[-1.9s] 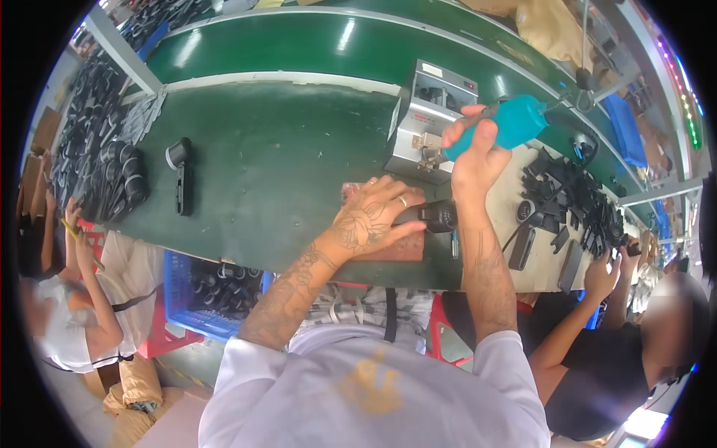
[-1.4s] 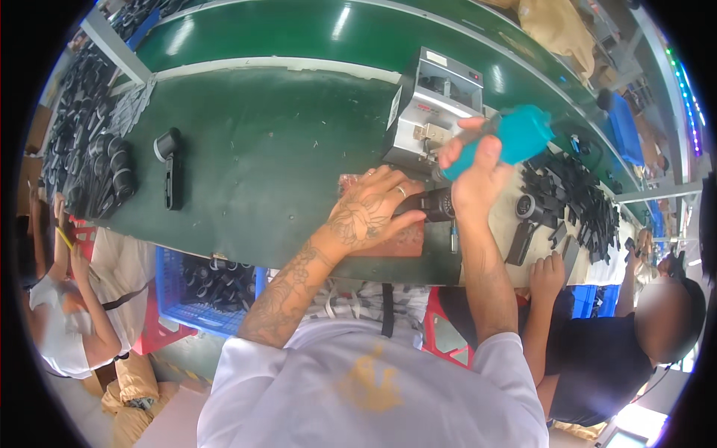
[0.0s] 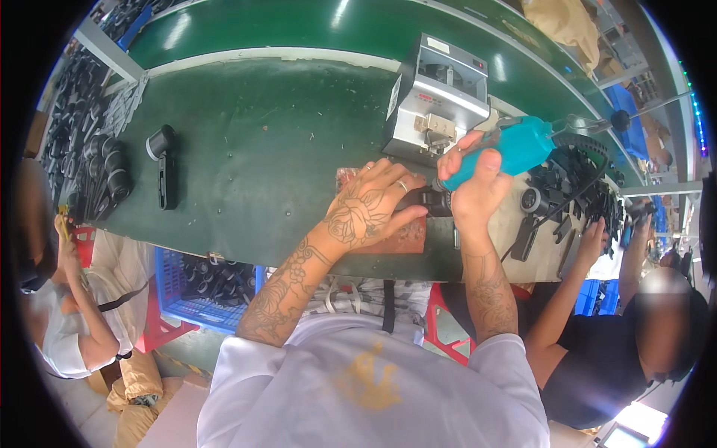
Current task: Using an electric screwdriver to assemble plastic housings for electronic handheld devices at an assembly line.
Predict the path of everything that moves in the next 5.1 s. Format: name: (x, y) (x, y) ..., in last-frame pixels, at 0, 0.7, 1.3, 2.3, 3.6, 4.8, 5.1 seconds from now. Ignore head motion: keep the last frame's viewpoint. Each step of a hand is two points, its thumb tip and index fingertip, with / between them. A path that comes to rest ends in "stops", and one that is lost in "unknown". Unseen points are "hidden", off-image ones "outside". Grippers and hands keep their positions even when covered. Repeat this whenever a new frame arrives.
teal electric screwdriver: (504, 152) (518, 121) (534, 160) (527, 220) (502, 156) stops
small manual screwdriver: (456, 235) (456, 235) (456, 235) (456, 235) (448, 239) (416, 218) (416, 218)
black handheld fan housing: (414, 202) (419, 200) (422, 200) (425, 182) (400, 154) stops
left hand: (420, 212)/(422, 182) (414, 214)/(421, 182) (401, 213)/(420, 181) (412, 194)/(412, 165) (402, 177)/(388, 137) (403, 184)/(392, 145) (402, 184)/(391, 144)
right hand: (493, 150)/(462, 141) (492, 110)/(470, 103) (521, 147)/(486, 135) (511, 220)/(493, 187) (443, 256)/(448, 236) (416, 234)/(421, 213) (415, 234)/(419, 214)

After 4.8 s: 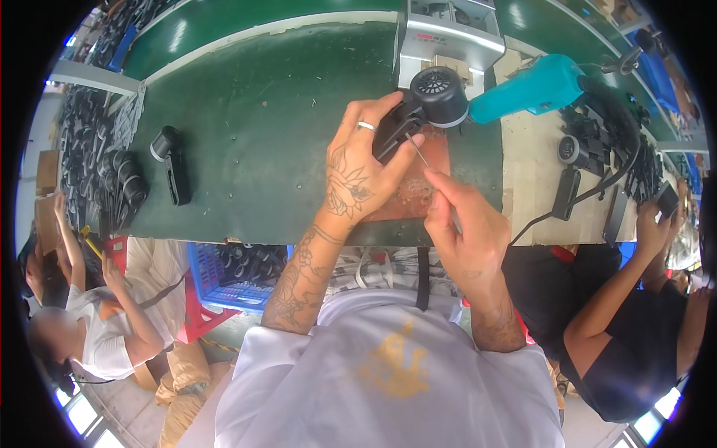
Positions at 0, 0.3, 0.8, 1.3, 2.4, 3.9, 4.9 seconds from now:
teal electric screwdriver: (529, 91) (529, 91) (529, 91) (529, 91) (529, 91) (563, 141) (533, 138)
black handheld fan housing: (412, 113) (410, 112) (411, 114) (412, 114) (412, 117) (439, 141) (436, 162)
left hand: (418, 140)/(398, 97) (416, 140)/(397, 96) (413, 142)/(398, 97) (416, 142)/(399, 98) (415, 143)/(402, 100) (426, 155)/(424, 126) (435, 167)/(446, 141)
right hand: (437, 196)/(438, 171) (435, 196)/(436, 172) (431, 197)/(431, 171) (431, 198)/(431, 172) (429, 197)/(430, 174) (531, 136)/(534, 110) (515, 133)/(492, 125)

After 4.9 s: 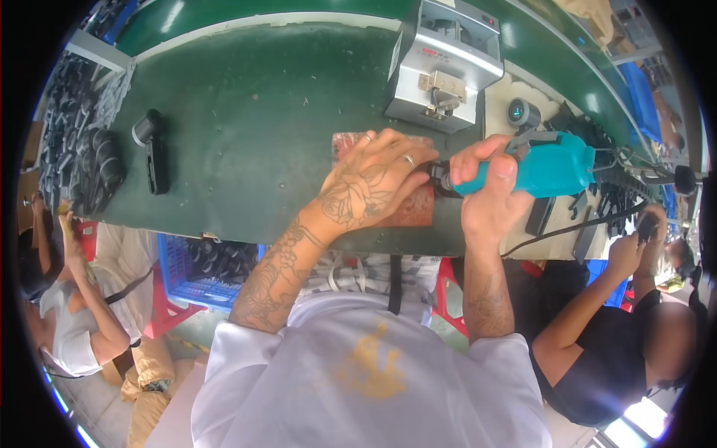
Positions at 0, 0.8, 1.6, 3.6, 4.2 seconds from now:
teal electric screwdriver: (529, 167) (557, 286) (552, 291) (515, 112) (521, 70)
black handheld fan housing: (426, 176) (242, 127) (131, 114) stops
black handheld fan housing: (524, 121) (524, 121) (534, 136) (417, 168) (422, 166)
left hand: (420, 178)/(433, 154) (244, 151)/(231, 137) (525, 155)/(516, 129) (425, 181)/(424, 147) (417, 170)/(425, 147)
right hand: (507, 157)/(482, 145) (539, 302)/(511, 249) (521, 300)/(505, 255) (491, 106)/(466, 109) (495, 54)/(475, 55)

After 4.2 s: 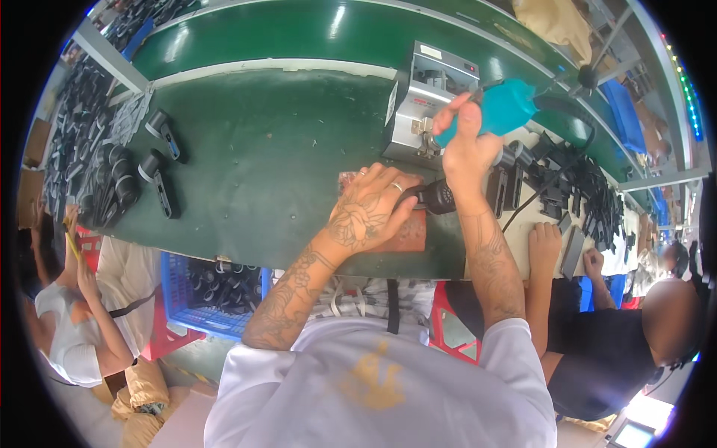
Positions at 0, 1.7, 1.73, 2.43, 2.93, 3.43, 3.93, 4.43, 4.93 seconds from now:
teal electric screwdriver: (493, 113) (529, 277) (527, 279) (518, 288) (529, 277) (503, 104) (504, 138) (495, 155) (491, 143)
black handheld fan housing: (417, 197) (299, 161) (270, 150) (179, 141) stops
black handheld fan housing: (499, 179) (499, 179) (499, 179) (501, 170) (485, 201) (418, 216) (418, 202) stops
left hand: (412, 201)/(418, 181) (297, 189)/(288, 171) (265, 175)/(255, 159) (507, 191)/(487, 167) (468, 214)/(463, 198) (418, 223)/(420, 195) (419, 214)/(421, 182) stops
right hand: (474, 100)/(458, 102) (538, 292)/(499, 256) (534, 295)/(497, 260) (504, 308)/(477, 268) (523, 295)/(491, 257) (483, 92)/(463, 91) (483, 126)/(464, 125) (474, 149)/(454, 149) (469, 134)/(455, 139)

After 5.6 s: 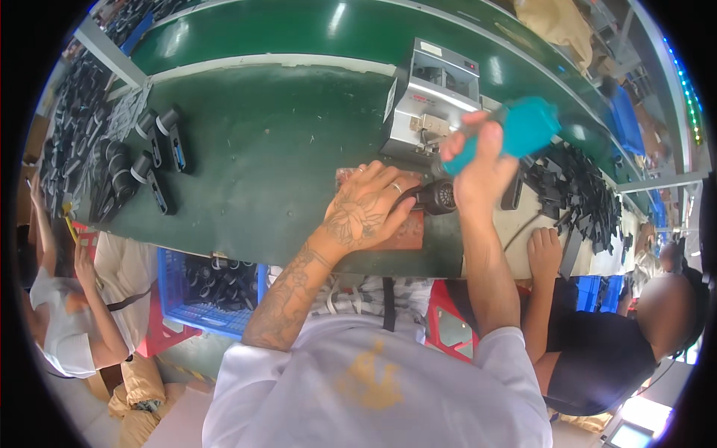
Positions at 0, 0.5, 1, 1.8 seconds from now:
teal electric screwdriver: (506, 134) (498, 176) (492, 176) (525, 274)
black handheld fan housing: (417, 197) (416, 197) (413, 190) (200, 137)
left hand: (406, 202)/(418, 181) (411, 203)/(416, 183) (405, 201)/(413, 177) (297, 119)/(288, 97)
right hand: (491, 119)/(466, 120) (478, 172)/(457, 166) (468, 171)/(450, 169) (514, 290)/(489, 254)

